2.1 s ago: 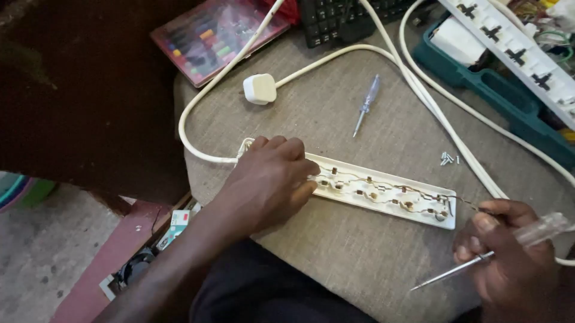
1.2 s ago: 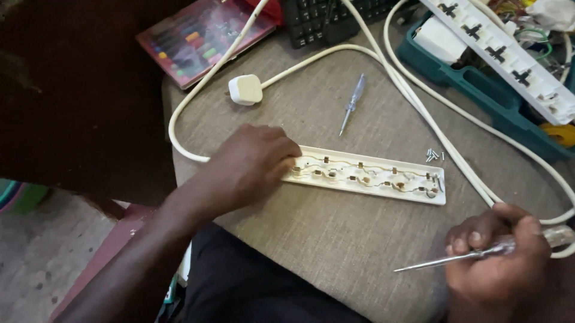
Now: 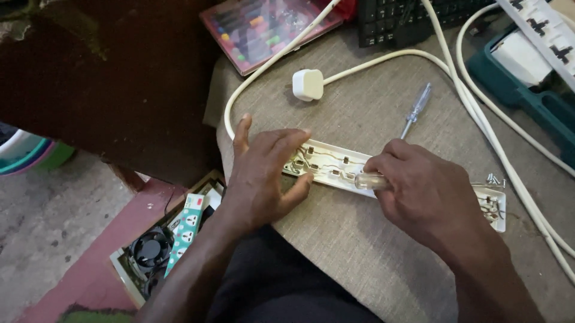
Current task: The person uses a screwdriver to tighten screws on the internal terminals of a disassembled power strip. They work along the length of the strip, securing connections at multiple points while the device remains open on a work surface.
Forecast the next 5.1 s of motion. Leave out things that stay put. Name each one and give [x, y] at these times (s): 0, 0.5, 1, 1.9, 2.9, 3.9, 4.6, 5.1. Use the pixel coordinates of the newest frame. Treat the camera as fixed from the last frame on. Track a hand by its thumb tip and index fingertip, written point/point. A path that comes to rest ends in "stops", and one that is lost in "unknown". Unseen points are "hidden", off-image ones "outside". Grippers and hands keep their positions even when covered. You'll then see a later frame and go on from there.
open white power strip base: [358, 172] [369, 161] [391, 167] [390, 173] [390, 173] [388, 172] [389, 175] [391, 171]
large clear-handled screwdriver: [372, 181] [389, 166] [391, 194] [395, 245] [384, 245] [385, 245] [383, 244] [403, 244]
left hand: [311, 175]/[309, 133] [319, 176]/[313, 151] [311, 183]/[304, 144] [309, 171]/[312, 164] [308, 175]/[307, 173] stops
right hand: [381, 186]/[370, 171] [396, 169]/[385, 149] unknown

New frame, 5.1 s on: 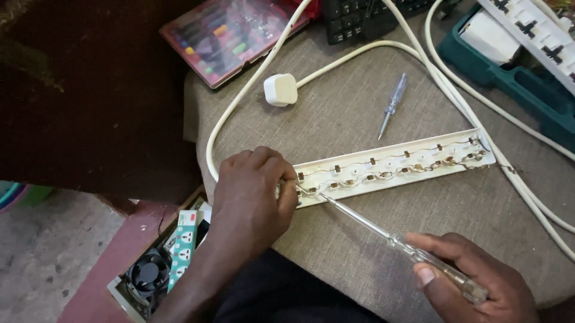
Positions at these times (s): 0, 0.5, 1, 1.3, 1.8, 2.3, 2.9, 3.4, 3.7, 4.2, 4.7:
open white power strip base: [376, 170] [372, 167] [379, 161] [376, 162] [368, 166] [365, 168] [359, 173] [350, 173] [355, 175] [359, 177] [367, 175]
large clear-handled screwdriver: [397, 242] [384, 241] [383, 263] [427, 259] [370, 126] [329, 109] [318, 119] [324, 108] [332, 113] [330, 122] [326, 128]
right hand: [419, 268]/[407, 240] [399, 264]/[392, 226] [400, 313]/[397, 261] [449, 283]/[445, 245] [376, 83]/[405, 33] [319, 67]/[333, 29] [306, 63]/[313, 27] [314, 67]/[324, 29] [327, 63]/[340, 29] [331, 71]/[339, 44] [324, 75]/[328, 60]

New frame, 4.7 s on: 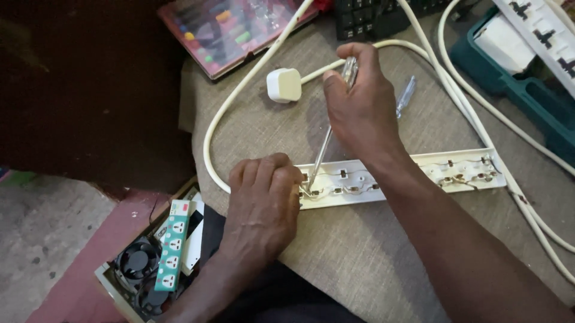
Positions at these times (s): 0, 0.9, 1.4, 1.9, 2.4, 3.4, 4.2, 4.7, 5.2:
large clear-handled screwdriver: [331, 127] [319, 121] [320, 124] [320, 124] [321, 122] [328, 126] [338, 129] [329, 130] [329, 131]
right hand: [333, 71]/[338, 56] [317, 62]/[316, 40] [314, 61]/[314, 40] [315, 58]/[316, 33] [318, 57]/[317, 33] [330, 69]/[329, 53] [337, 62]/[340, 38] [323, 69]/[322, 57] [324, 74]/[323, 65]

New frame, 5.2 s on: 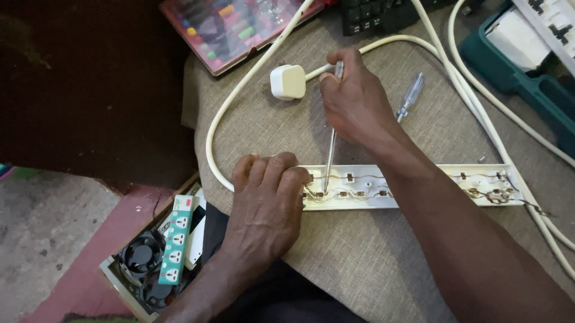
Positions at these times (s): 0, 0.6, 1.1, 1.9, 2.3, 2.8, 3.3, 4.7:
open white power strip base: [379, 188] [380, 183] [384, 182] [388, 176] [383, 181] [394, 181] [400, 184] [412, 179]
large clear-handled screwdriver: [333, 131] [409, 158] [432, 205] [398, 275] [392, 259] [365, 256] [372, 252] [357, 245]
left hand: [298, 190]/[308, 178] [297, 191]/[305, 175] [300, 190]/[305, 182] [302, 188]/[306, 177] [298, 196]/[308, 181] [310, 201]/[316, 187] [320, 216]/[318, 176] [337, 221]/[326, 197]
right hand: [328, 72]/[328, 63] [441, 107]/[495, 69] [480, 195]/[524, 181] [406, 293]/[406, 260] [390, 270]/[386, 247] [371, 268]/[351, 255] [375, 259]/[358, 245] [358, 251]/[345, 218]

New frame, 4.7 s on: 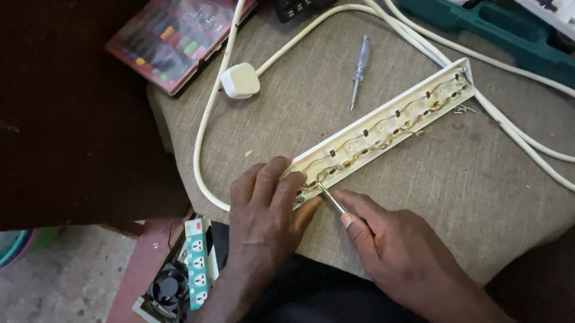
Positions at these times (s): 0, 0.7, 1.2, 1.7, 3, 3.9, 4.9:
open white power strip base: [376, 136] [369, 130] [367, 127] [366, 128] [365, 122] [356, 118] [348, 131]
large clear-handled screwdriver: [345, 214] [335, 209] [340, 209] [347, 213] [334, 194] [329, 194] [431, 141]
left hand: [321, 197]/[302, 177] [319, 196]/[302, 190] [320, 193]/[301, 185] [319, 192]/[301, 182] [319, 192]/[302, 184] [317, 187]/[302, 187] [305, 193]/[291, 150]
right hand: [346, 219]/[330, 192] [336, 220]/[331, 202] [341, 214]/[322, 206] [341, 209]/[319, 209] [334, 200]/[344, 217] [327, 201]/[343, 214] [367, 171]/[361, 154]

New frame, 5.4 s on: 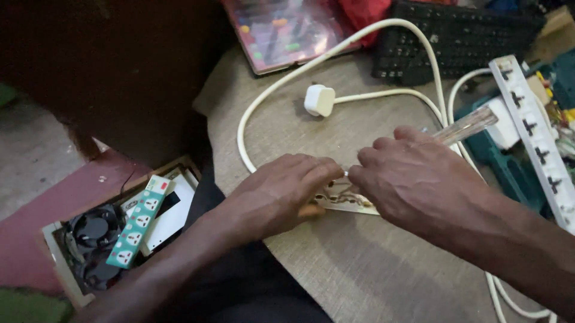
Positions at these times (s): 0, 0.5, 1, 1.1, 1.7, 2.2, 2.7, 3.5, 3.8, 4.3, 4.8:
open white power strip base: [361, 199] [339, 194] [334, 188] [336, 190] [339, 185] [344, 186] [336, 186] stops
large clear-handled screwdriver: [449, 135] [426, 121] [417, 133] [426, 133] [420, 119] [423, 113] [419, 119] [423, 121] [422, 122] [425, 125] [424, 127]
left hand: [322, 218]/[341, 174] [318, 215]/[325, 189] [314, 191]/[316, 188] [316, 191]/[316, 187] [317, 184]/[319, 185] [313, 186]/[321, 178] [312, 185]/[321, 180] [315, 185]/[321, 182] [309, 189]/[321, 184] stops
right hand: [359, 185]/[372, 189] [343, 212]/[366, 179] [326, 222]/[367, 194] [331, 218]/[364, 189] [343, 186]/[364, 178] [343, 180]/[363, 174] [340, 212]/[367, 174] [339, 213]/[374, 180] [338, 210]/[374, 182] [339, 211]/[372, 182] [337, 215]/[373, 180]

